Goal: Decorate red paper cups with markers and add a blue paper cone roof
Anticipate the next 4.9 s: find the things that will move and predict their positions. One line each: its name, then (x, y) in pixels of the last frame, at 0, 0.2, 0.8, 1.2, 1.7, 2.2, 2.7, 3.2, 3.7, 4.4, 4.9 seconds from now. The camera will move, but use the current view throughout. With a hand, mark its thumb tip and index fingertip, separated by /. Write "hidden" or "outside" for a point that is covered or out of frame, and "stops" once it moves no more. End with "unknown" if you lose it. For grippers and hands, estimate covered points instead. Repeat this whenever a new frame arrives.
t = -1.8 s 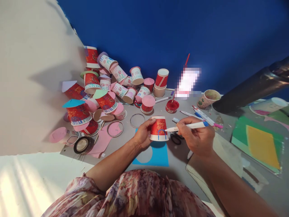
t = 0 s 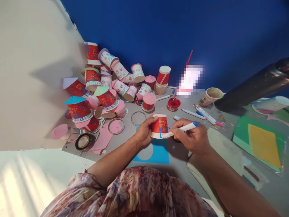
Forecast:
red paper cup with blue drawings: (160, 126) (160, 126) (160, 126) (160, 126) (159, 126) (159, 129) (159, 130) stops
white marker with blue end: (180, 130) (182, 129) (189, 122) (188, 114) (192, 129) (184, 140) (183, 137) (185, 137) (185, 136) (183, 140) (185, 138)
left hand: (158, 118)/(162, 116) (158, 118)/(162, 116) (157, 117)/(161, 117) (156, 115)/(164, 117) (160, 116)/(163, 119) (160, 119)/(162, 122) (161, 120)/(162, 122) (160, 119)/(161, 122) (160, 120)/(161, 122) stops
right hand: (172, 128)/(173, 134) (172, 126)/(174, 133) (180, 120)/(179, 124) (182, 112)/(178, 113) (183, 125)/(181, 128) (173, 137)/(172, 142) (172, 134)/(172, 138) (175, 133)/(174, 137) (174, 133)/(173, 136) (172, 137)/(170, 141) (175, 134)/(173, 138)

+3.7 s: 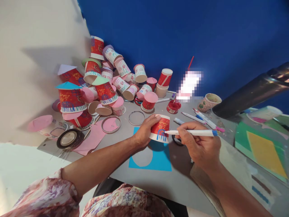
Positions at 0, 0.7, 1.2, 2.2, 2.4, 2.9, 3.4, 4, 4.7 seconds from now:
white marker with blue end: (191, 133) (190, 137) (192, 135) (188, 136) (188, 136) (195, 125) (191, 121) (194, 122) (188, 123)
left hand: (162, 115)/(163, 120) (165, 118)/(165, 120) (164, 117)/(166, 120) (162, 116)/(163, 120) (161, 115)/(163, 119) (159, 114)/(162, 118) (154, 115)/(163, 120) stops
right hand: (179, 129)/(177, 134) (177, 133)/(174, 138) (180, 131)/(177, 136) (176, 133)/(176, 139) (175, 132)/(175, 139) (188, 120)/(182, 123) (190, 114)/(190, 126) (197, 115)/(190, 126) (181, 119)/(179, 124)

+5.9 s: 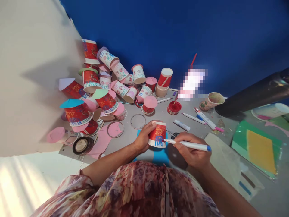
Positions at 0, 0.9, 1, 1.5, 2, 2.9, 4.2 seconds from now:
red paper cup with blue drawings: (158, 134) (159, 136) (159, 136) (159, 136) (159, 136) (159, 134) (163, 126)
white marker with blue end: (188, 145) (185, 147) (184, 147) (183, 150) (183, 149) (192, 134) (175, 130)
left hand: (156, 122)/(162, 123) (160, 126)/(162, 124) (160, 126)/(161, 124) (162, 126)/(162, 124) (162, 126)/(161, 124) (156, 118)/(165, 126) (169, 142)/(161, 114)
right hand: (176, 141)/(174, 143) (173, 142)/(172, 145) (172, 143)/(171, 146) (172, 145)/(170, 149) (171, 144)/(169, 149) (182, 130)/(180, 127) (179, 134)/(167, 126)

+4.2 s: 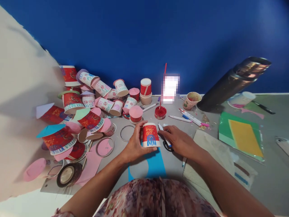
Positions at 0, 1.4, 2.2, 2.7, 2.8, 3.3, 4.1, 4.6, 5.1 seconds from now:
red paper cup with blue drawings: (150, 135) (151, 134) (150, 133) (151, 134) (151, 134) (148, 132) (147, 136) (151, 141) (152, 142)
white marker with blue end: (164, 136) (163, 136) (163, 136) (163, 136) (163, 136) (163, 136) (176, 131) (177, 138) (173, 140)
all-white marker: (184, 160) (185, 155) (187, 123) (189, 125) (185, 127) (181, 146) (180, 152) hidden hidden
left hand: (159, 151)/(147, 123) (145, 144)/(146, 122) (146, 143)/(144, 121) (152, 146)/(144, 123) (153, 146)/(145, 123) (150, 145)/(143, 123) (153, 148)/(145, 127) (156, 152)/(152, 128) (157, 152)/(153, 129)
right hand: (171, 139)/(157, 133) (182, 144)/(186, 144) (190, 115)/(192, 119) (184, 116)/(186, 122) (183, 117)/(185, 125) (173, 137)/(181, 141) (172, 131)/(170, 130) (169, 136)/(168, 137) (165, 138)/(164, 139)

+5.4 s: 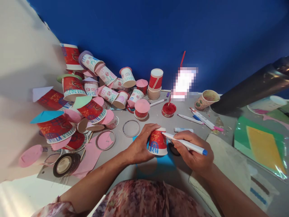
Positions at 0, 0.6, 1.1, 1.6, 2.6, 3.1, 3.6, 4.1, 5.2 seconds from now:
white marker with blue end: (185, 143) (185, 143) (184, 144) (187, 144) (189, 142) (188, 141) (188, 143) (189, 144) (191, 144)

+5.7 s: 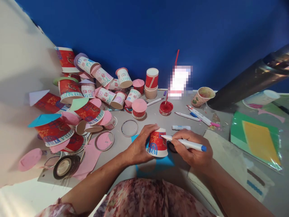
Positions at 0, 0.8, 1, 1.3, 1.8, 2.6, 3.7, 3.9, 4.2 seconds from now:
red paper cup with blue drawings: (158, 143) (158, 143) (157, 143) (157, 143) (157, 140) (155, 136) (152, 156) (156, 147) (157, 138)
white marker with blue end: (184, 142) (186, 140) (185, 141) (185, 141) (177, 132) (170, 129) (162, 141) (167, 133) (168, 128)
left hand: (162, 155)/(161, 128) (162, 156)/(160, 128) (162, 155)/(161, 129) (161, 154)/(160, 128) (162, 155)/(157, 127) (158, 150)/(150, 118) (156, 139)/(159, 133) (146, 129)/(149, 123) (160, 158)/(154, 120)
right hand: (175, 137)/(173, 142) (175, 135)/(175, 139) (175, 137)/(175, 141) (175, 136)/(176, 141) (163, 147)/(166, 127) (162, 148)/(164, 123) (162, 180)/(153, 136) (162, 167)/(159, 128) (162, 154)/(161, 124)

